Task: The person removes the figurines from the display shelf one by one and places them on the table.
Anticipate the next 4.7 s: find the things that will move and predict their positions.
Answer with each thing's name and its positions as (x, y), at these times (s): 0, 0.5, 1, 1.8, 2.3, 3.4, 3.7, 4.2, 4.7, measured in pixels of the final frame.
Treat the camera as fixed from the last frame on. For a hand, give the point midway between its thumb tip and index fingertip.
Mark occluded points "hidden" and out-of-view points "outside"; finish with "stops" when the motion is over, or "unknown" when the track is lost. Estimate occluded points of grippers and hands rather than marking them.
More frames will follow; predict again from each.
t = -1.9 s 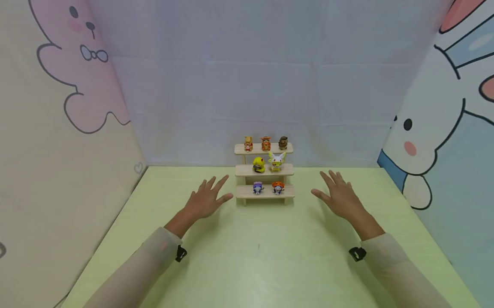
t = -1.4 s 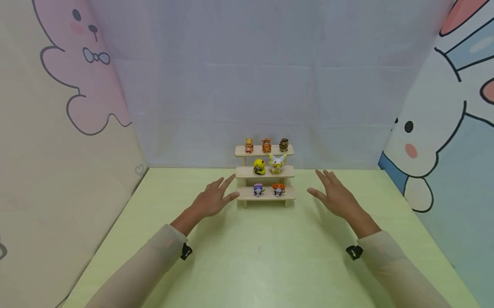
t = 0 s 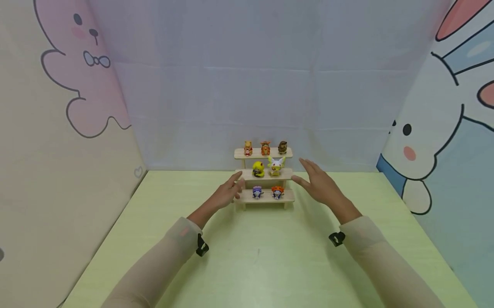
dark brown figurine: (283, 147) (283, 147) (283, 147) (283, 147) (282, 147) (283, 147) (285, 147) (291, 149) (296, 151)
right hand: (295, 167) (291, 160) (289, 152) (287, 148) (282, 144) (281, 144) (283, 144) (289, 145) (295, 147)

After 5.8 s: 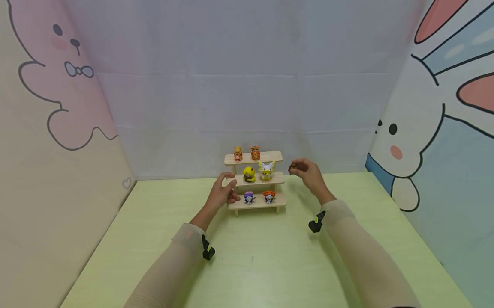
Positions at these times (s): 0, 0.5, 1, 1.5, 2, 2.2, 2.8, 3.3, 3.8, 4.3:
dark brown figurine: (292, 169) (291, 177) (291, 182) stops
right hand: (290, 166) (289, 174) (289, 179) (291, 182) (291, 182) (292, 181) (294, 173) (291, 164) (286, 156) (278, 149)

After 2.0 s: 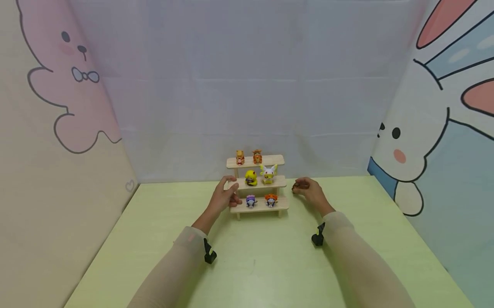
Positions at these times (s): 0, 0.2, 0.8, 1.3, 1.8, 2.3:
right hand: (293, 186) (294, 184) (296, 176) (293, 168) (288, 159) (280, 152)

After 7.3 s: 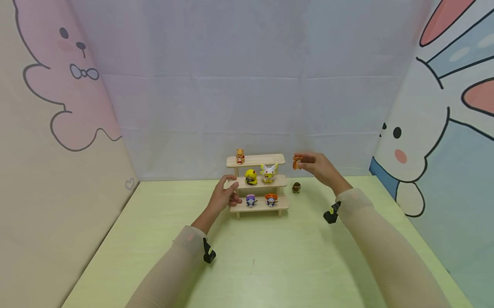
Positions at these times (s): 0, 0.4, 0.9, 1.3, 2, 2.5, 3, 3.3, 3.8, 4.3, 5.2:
orange-brown figurine: (297, 162) (301, 169) (305, 176) (306, 181) (309, 186) (309, 187) (309, 187) (309, 187) (309, 187) (309, 187) hidden
right hand: (295, 159) (299, 166) (303, 173) (306, 178) (307, 184) (307, 184) (310, 177) (306, 172) (293, 158) (282, 150) (259, 147)

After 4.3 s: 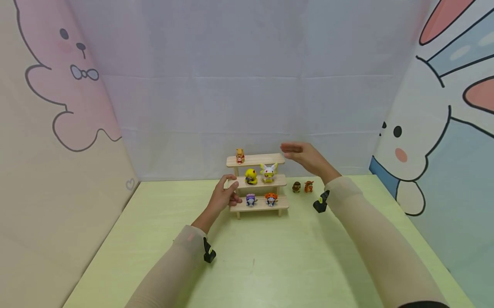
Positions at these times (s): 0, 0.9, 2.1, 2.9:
right hand: (282, 150) (259, 147) (235, 149) (238, 150)

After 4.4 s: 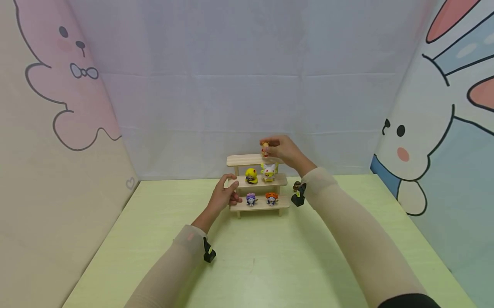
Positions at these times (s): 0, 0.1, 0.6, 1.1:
light orange and red figurine: (265, 150) (267, 150) (276, 153) (284, 154)
right hand: (261, 145) (263, 145) (272, 148) (280, 150)

